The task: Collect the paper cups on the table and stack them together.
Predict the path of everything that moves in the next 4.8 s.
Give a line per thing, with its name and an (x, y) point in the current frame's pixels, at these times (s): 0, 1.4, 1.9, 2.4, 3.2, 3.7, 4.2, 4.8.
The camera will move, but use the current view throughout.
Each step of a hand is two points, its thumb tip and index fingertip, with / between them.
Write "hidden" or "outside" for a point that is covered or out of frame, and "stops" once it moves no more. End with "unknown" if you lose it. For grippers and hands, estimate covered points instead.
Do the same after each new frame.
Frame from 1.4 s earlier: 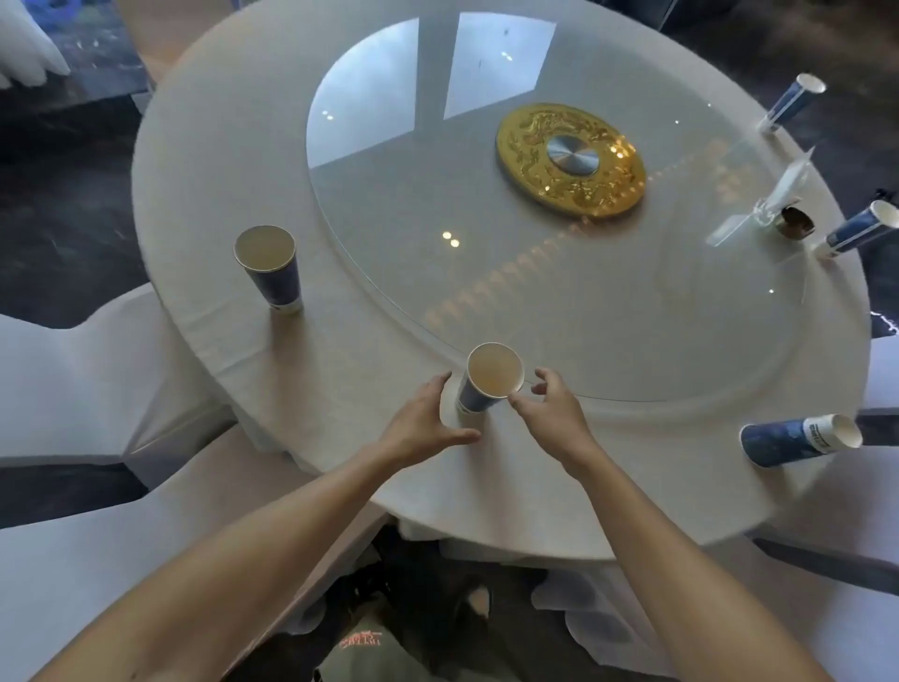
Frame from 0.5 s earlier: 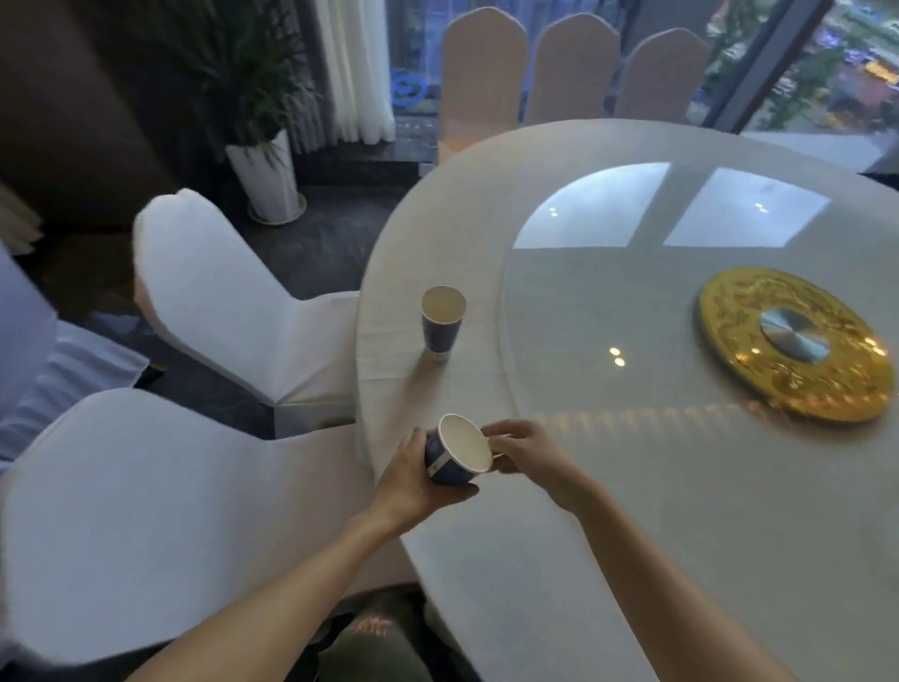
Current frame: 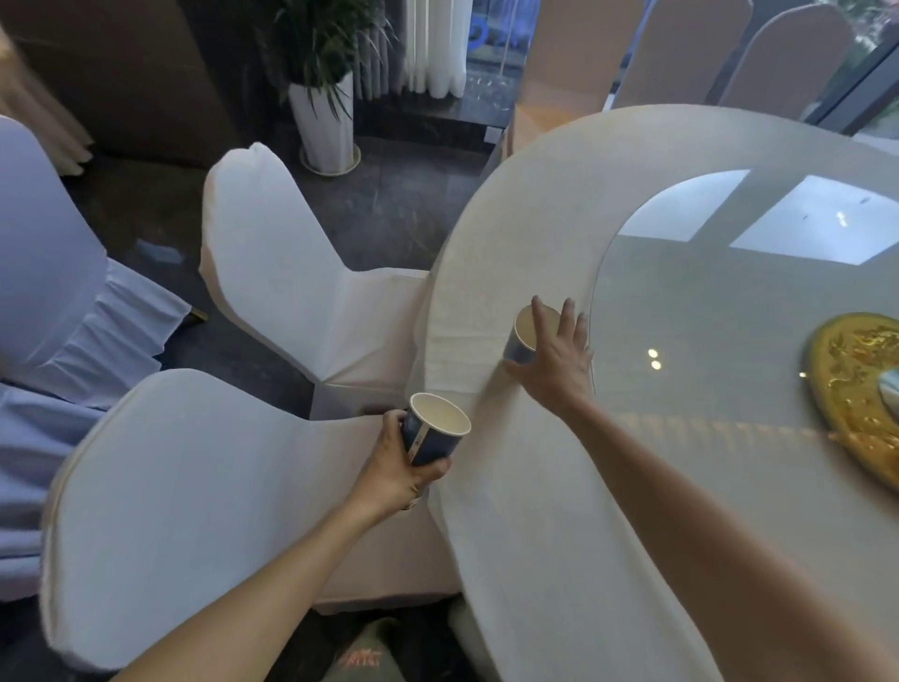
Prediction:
blue paper cup: (431, 430) outside outside outside outside outside outside outside
blue paper cup: (527, 335) outside outside outside outside outside outside outside
left hand: (451, 461)/(415, 427) outside outside outside outside outside outside outside
right hand: (506, 361)/(539, 298) outside outside outside outside outside outside outside

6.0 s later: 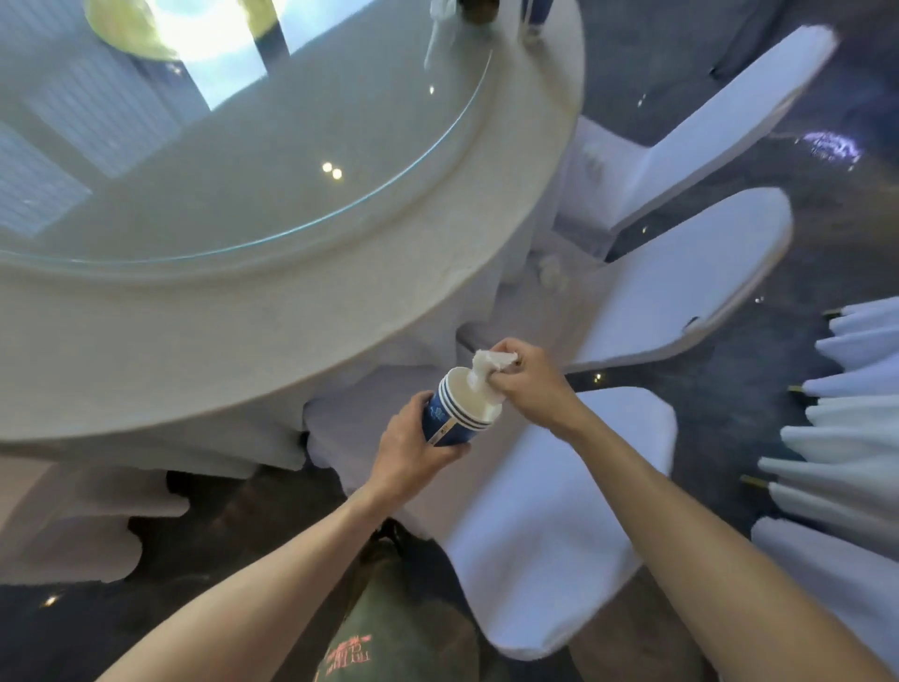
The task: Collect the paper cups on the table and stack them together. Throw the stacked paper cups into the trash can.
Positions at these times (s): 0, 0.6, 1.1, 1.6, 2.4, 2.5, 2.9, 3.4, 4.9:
blue paper cup: (451, 416) (640, 485) (673, 377) (651, 240) (644, 232) (633, 239) (579, 262) (573, 273) (824, 68)
blue paper cup: (462, 405) (650, 466) (685, 359) (657, 227) (637, 221) (625, 228) (574, 252) (569, 264) (826, 55)
blue paper cup: (471, 397) (678, 460) (714, 350) (674, 210) (639, 207) (626, 217) (575, 243) (569, 255) (848, 31)
crumpled white tissue: (551, 271) (551, 271) (551, 271) (551, 271) (551, 271) (551, 271) (551, 271) (580, 271) hidden
left hand: (472, 449)/(444, 398) (691, 522)/(640, 454) (726, 395)/(661, 347) (691, 256)/(622, 237) (675, 223)/(623, 237) (662, 230)/(611, 246) (603, 254)/(559, 266) (596, 271)/(556, 276) (865, 68)/(802, 70)
right hand: (493, 379)/(490, 374) (698, 483)/(670, 477) (755, 384)/(740, 389) (733, 208)/(701, 192) (629, 193)/(592, 161) (618, 206)/(581, 175) (574, 257)/(543, 236) (583, 265)/(578, 271) (894, 53)/(890, 62)

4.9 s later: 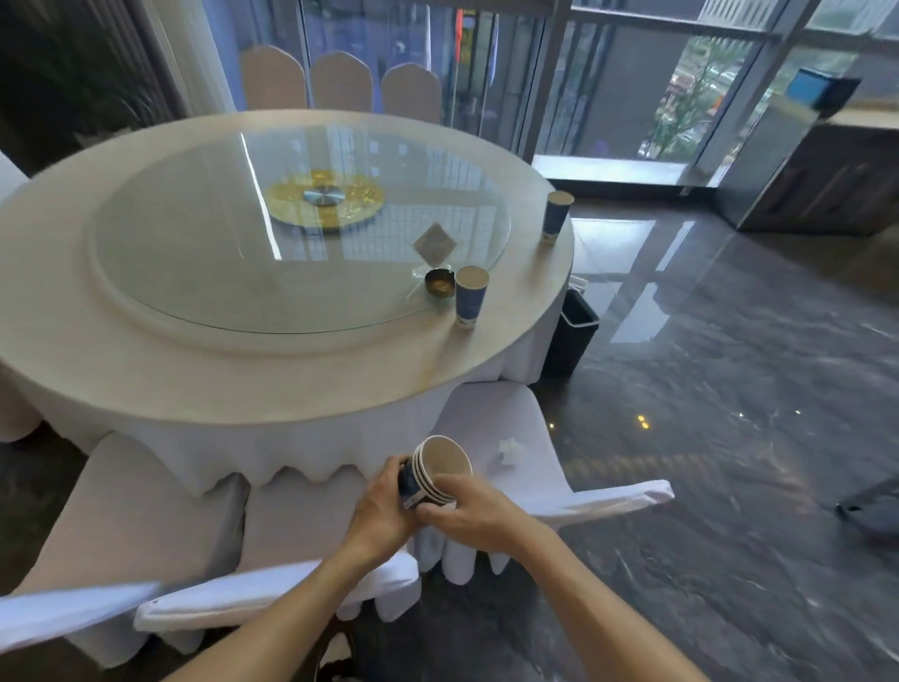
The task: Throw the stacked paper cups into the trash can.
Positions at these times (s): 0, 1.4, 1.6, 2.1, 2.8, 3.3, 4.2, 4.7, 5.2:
blue paper cup: (423, 480) (467, 370) (459, 379) (432, 376) (385, 390) (358, 344) (585, 323) (582, 354) (517, 375)
blue paper cup: (435, 471) (468, 356) (459, 364) (429, 359) (382, 374) (342, 329) (579, 313) (577, 345) (515, 370)
blue paper cup: (444, 463) (469, 349) (458, 356) (427, 351) (380, 367) (335, 321) (575, 305) (572, 335) (513, 363)
blue paper cup: (469, 295) (469, 295) (482, 281) (448, 288) (365, 364) (409, 359) (581, 356) (586, 378) (516, 391)
crumpled white tissue: hidden (468, 353) (458, 362) (429, 356) (380, 371) hidden hidden hidden (517, 367)
left hand: (447, 510)/(421, 469) (485, 379)/(458, 367) (475, 389)/(449, 373) (450, 383)/(423, 368) (402, 396)/(370, 383) (378, 339)/(333, 338) (611, 335)/(550, 313) (615, 374)/(577, 353) (542, 383)/(502, 378)
right hand: (427, 507)/(440, 518) (489, 298)/(514, 271) (477, 283)/(506, 255) (468, 299)/(477, 271) (375, 371)/(378, 347) (427, 378)/(425, 355) (597, 386)/(591, 353) (605, 400)/(584, 366) (547, 388)/(533, 351)

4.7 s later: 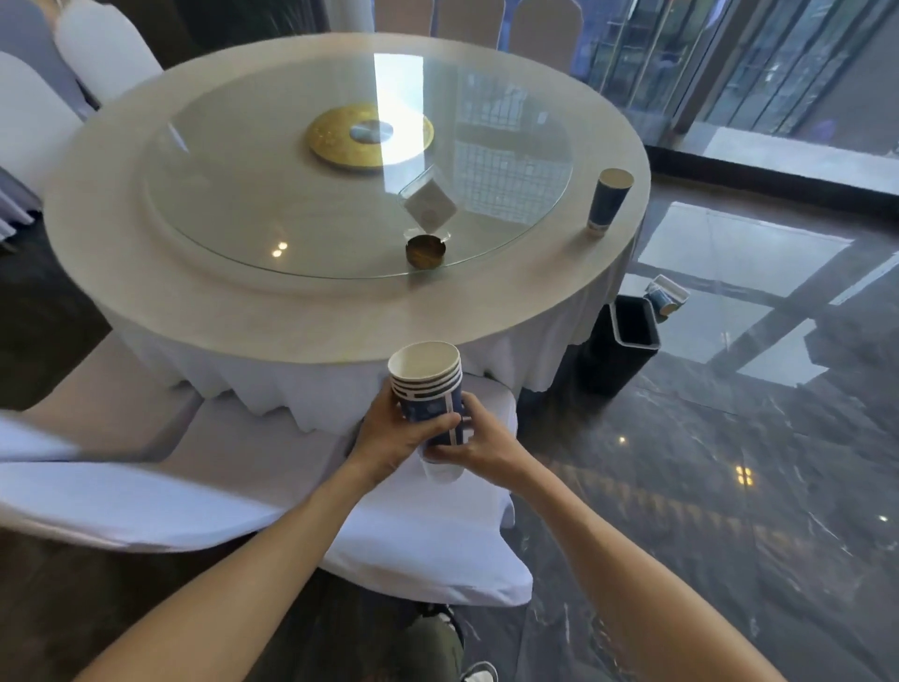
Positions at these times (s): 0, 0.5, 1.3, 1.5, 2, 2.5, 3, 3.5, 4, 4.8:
blue paper cup: (427, 389) (400, 388) (409, 439) (418, 446) (528, 391) (624, 328) (609, 255) (575, 177) (579, 153) (695, 165)
blue paper cup: (426, 377) (402, 382) (409, 433) (419, 440) (529, 385) (624, 321) (608, 249) (574, 172) (577, 147) (694, 161)
blue paper cup: (424, 363) (403, 373) (409, 426) (419, 434) (530, 377) (625, 311) (607, 240) (572, 164) (574, 139) (693, 156)
blue paper cup: (434, 419) (398, 405) (408, 453) (416, 461) (522, 405) (619, 343) (605, 273) (576, 198) (583, 178) (692, 179)
blue paper cup: (608, 200) (608, 200) (608, 200) (608, 200) (608, 200) (608, 200) (608, 200) (608, 200) (606, 198) (698, 186)
crumpled white tissue: hidden (397, 382) (407, 434) (415, 441) hidden hidden hidden hidden hidden hidden
crumpled white tissue: (441, 470) (441, 470) (456, 474) (460, 475) (555, 327) (649, 302) (616, 238) (578, 160) (582, 135) (699, 150)
left hand: (451, 428)/(424, 386) (417, 406)/(388, 386) (425, 451)/(400, 434) (436, 457)/(410, 437) (543, 412)/(519, 382) (648, 345)/(614, 315) (637, 266)/(598, 253) (596, 186)/(565, 173) (599, 162)/(569, 152) (712, 161)/(686, 144)
right hand: (424, 455)/(439, 405) (452, 414)/(462, 367) (460, 484)/(444, 473) (472, 472)/(465, 474) (549, 332)/(547, 330) (645, 295)/(636, 302) (634, 211)/(620, 246) (607, 172)/(633, 143) (601, 200)/(612, 183) (686, 181)/(697, 163)

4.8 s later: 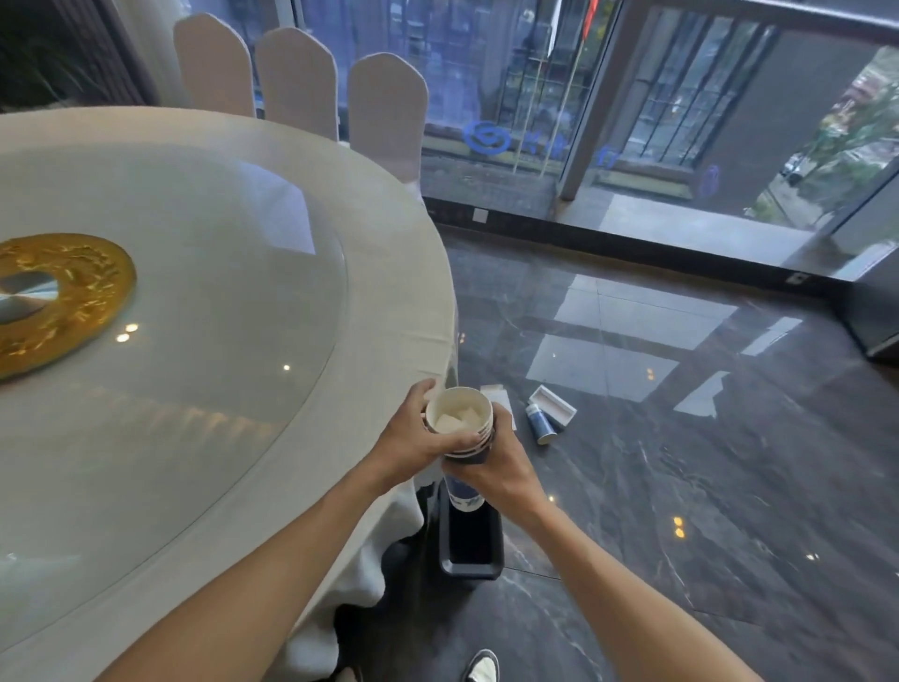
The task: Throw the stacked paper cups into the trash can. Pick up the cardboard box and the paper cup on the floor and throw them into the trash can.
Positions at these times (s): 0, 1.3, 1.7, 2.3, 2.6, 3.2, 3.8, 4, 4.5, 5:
blue paper cup: (461, 433) (475, 502) (480, 523) hidden hidden hidden hidden hidden hidden hidden
blue paper cup: (459, 425) (475, 502) (480, 523) hidden hidden hidden hidden hidden hidden hidden
blue paper cup: (458, 415) (475, 502) (480, 523) hidden hidden hidden hidden hidden hidden hidden
blue paper cup: (464, 449) (475, 504) (480, 524) hidden hidden hidden hidden hidden hidden hidden
blue paper cup: (465, 475) (473, 523) (478, 542) hidden hidden hidden hidden hidden hidden hidden
crumpled white tissue: (457, 419) (474, 502) (479, 524) hidden hidden hidden hidden hidden hidden hidden
left hand: (478, 442)/(446, 389) (462, 505)/(464, 499) (471, 528)/(474, 533) (493, 479)/(483, 473) (559, 432)/(537, 418) (618, 368)/(588, 355) (583, 336)/(553, 329) (572, 349)/(539, 349) (530, 397)/(509, 402) (519, 414)/(495, 410)
right hand: (442, 469)/(474, 412) (487, 492)/(477, 492) (500, 521)/(492, 524) (524, 485)/(519, 489) (582, 440)/(576, 433) (644, 366)/(644, 342) (613, 337)/(620, 317) (596, 357)/(601, 335) (566, 404)/(571, 388) (570, 412)/(572, 412)

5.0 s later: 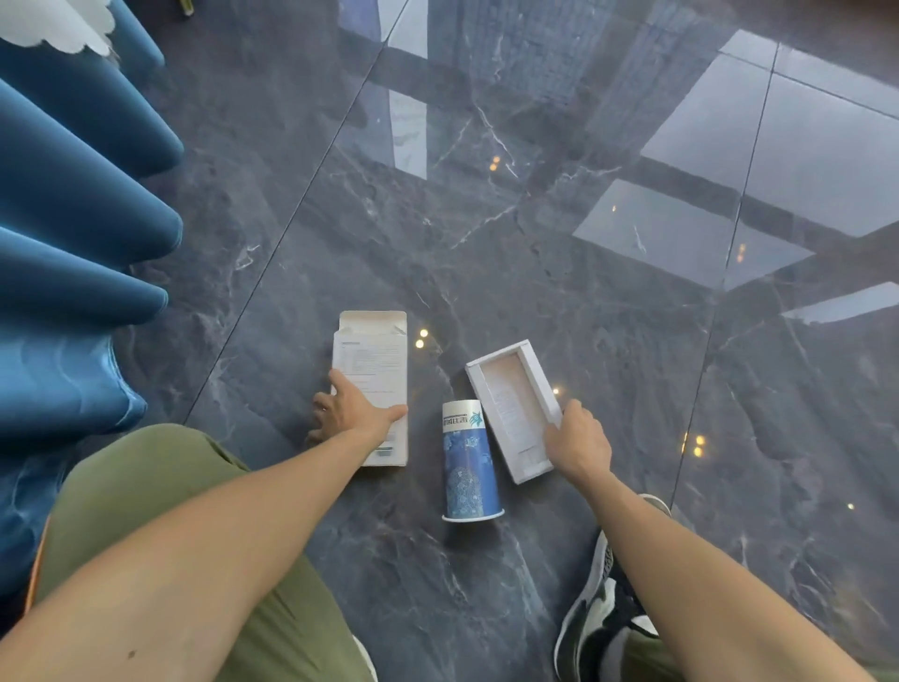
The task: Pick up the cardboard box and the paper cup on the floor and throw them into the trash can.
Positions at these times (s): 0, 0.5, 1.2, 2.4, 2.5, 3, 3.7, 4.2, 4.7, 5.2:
blue paper cup: (468, 463) (468, 463) (512, 445) hidden hidden hidden hidden hidden hidden hidden
flat white cardboard box: (371, 387) (408, 385) (382, 376) hidden hidden hidden hidden hidden hidden hidden
white cardboard box tray: (515, 411) (496, 328) (420, 374) hidden hidden hidden hidden hidden hidden hidden
left hand: (405, 412)/(338, 387) (411, 397)/(371, 389) (418, 376)/(385, 374) unknown
right hand: (557, 424)/(564, 423) (508, 365)/(523, 379) (495, 438)/(530, 410) unknown

